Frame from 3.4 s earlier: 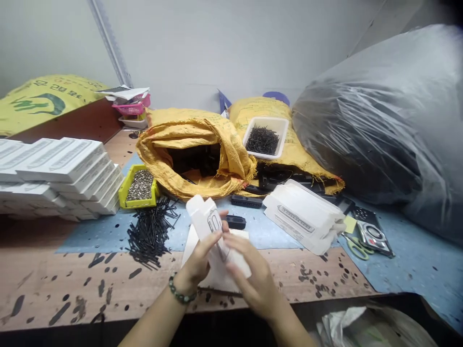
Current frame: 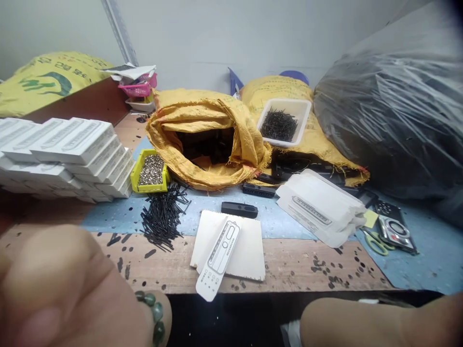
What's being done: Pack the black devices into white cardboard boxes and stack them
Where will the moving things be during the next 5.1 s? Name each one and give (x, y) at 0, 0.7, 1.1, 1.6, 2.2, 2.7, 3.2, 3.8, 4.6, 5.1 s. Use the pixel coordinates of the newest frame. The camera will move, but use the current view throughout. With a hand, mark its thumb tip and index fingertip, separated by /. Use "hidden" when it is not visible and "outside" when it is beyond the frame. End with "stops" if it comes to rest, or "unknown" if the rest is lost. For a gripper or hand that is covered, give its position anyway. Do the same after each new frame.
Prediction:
white cardboard box: (219, 257) (222, 252) (215, 224) (215, 222) (164, 214) (170, 227) (192, 232) (202, 221) outside outside
black oblong device: (239, 209) (239, 209) (252, 197) (231, 211) (148, 204) (155, 221) (184, 222) hidden hidden hidden

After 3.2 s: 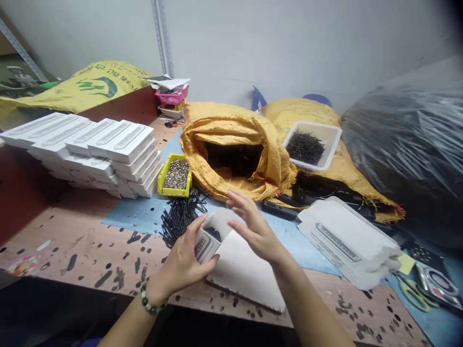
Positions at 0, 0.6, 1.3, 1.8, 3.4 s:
white cardboard box: (207, 243) (221, 233) (50, 139) (41, 114) (32, 116)
left hand: (213, 252)/(206, 215) (224, 240)/(228, 219) (57, 152)/(12, 128) (39, 117)/(13, 101) (43, 181)/(33, 185)
right hand: (225, 220)/(220, 196) (236, 230)/(230, 225) unknown

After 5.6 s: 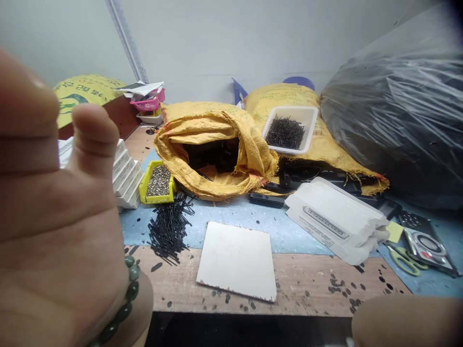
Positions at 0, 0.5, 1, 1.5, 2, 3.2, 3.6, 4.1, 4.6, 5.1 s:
black oblong device: (268, 200) (268, 200) (269, 199) (269, 201) (248, 236) (234, 237) (271, 214) (270, 219) stops
white cardboard box: hidden hidden hidden (299, 252) (299, 252) (299, 252) (299, 252) (307, 252) (314, 263) (268, 253)

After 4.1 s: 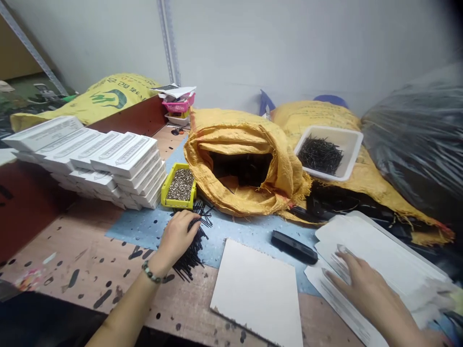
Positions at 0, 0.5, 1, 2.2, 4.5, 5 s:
white cardboard box: (340, 301) (347, 317) (308, 302) (243, 267) (238, 236) (253, 234)
left hand: (199, 222)/(202, 220) (240, 267)/(245, 263) (309, 323)/(307, 284) (247, 281)/(241, 256) (237, 252)/(238, 224) (248, 228)/(242, 205)
right hand: (323, 265)/(327, 253) (345, 324)/(357, 310) (328, 301)/(317, 296) (267, 265)/(254, 263) outside/(319, 324) unknown

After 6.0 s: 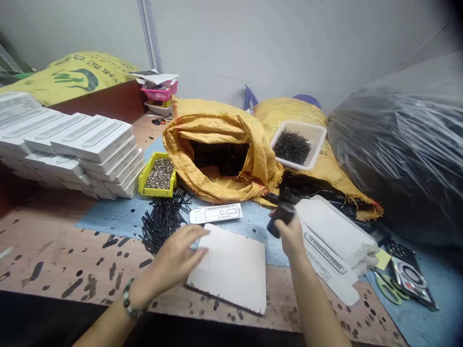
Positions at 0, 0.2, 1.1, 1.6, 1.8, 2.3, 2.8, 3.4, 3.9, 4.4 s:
black oblong device: (281, 219) (284, 224) (277, 248) (269, 253) (268, 254) (273, 251) (273, 254) (273, 263) (279, 266) hidden
left hand: (201, 234)/(206, 220) (208, 295)/(222, 264) (236, 262)/(241, 251) (238, 260)/(240, 264) (237, 261)/(241, 267) (247, 272)/(247, 245) (241, 264)/(243, 253) (242, 267)/(245, 268) (244, 267)/(248, 270) (222, 254)/(224, 240)
right hand: (270, 223)/(269, 208) (293, 215)/(290, 213) (290, 234)/(285, 239) (274, 235)/(273, 240) (272, 237)/(271, 241) (288, 239)/(280, 237) (292, 235)/(286, 241) (285, 246)/(288, 250) (287, 253)/(293, 256) unknown

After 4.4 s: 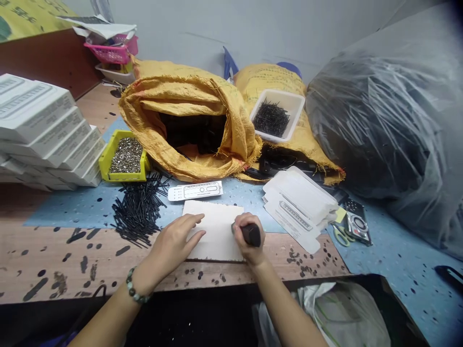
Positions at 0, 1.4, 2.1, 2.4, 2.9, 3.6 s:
black oblong device: hidden (258, 224) (247, 219) (261, 222) (250, 238) (261, 211)
left hand: (201, 231)/(203, 217) (229, 229)/(231, 234) (226, 231)/(237, 222) (224, 244)/(223, 216) (219, 249)/(217, 221) (180, 202)/(184, 185)

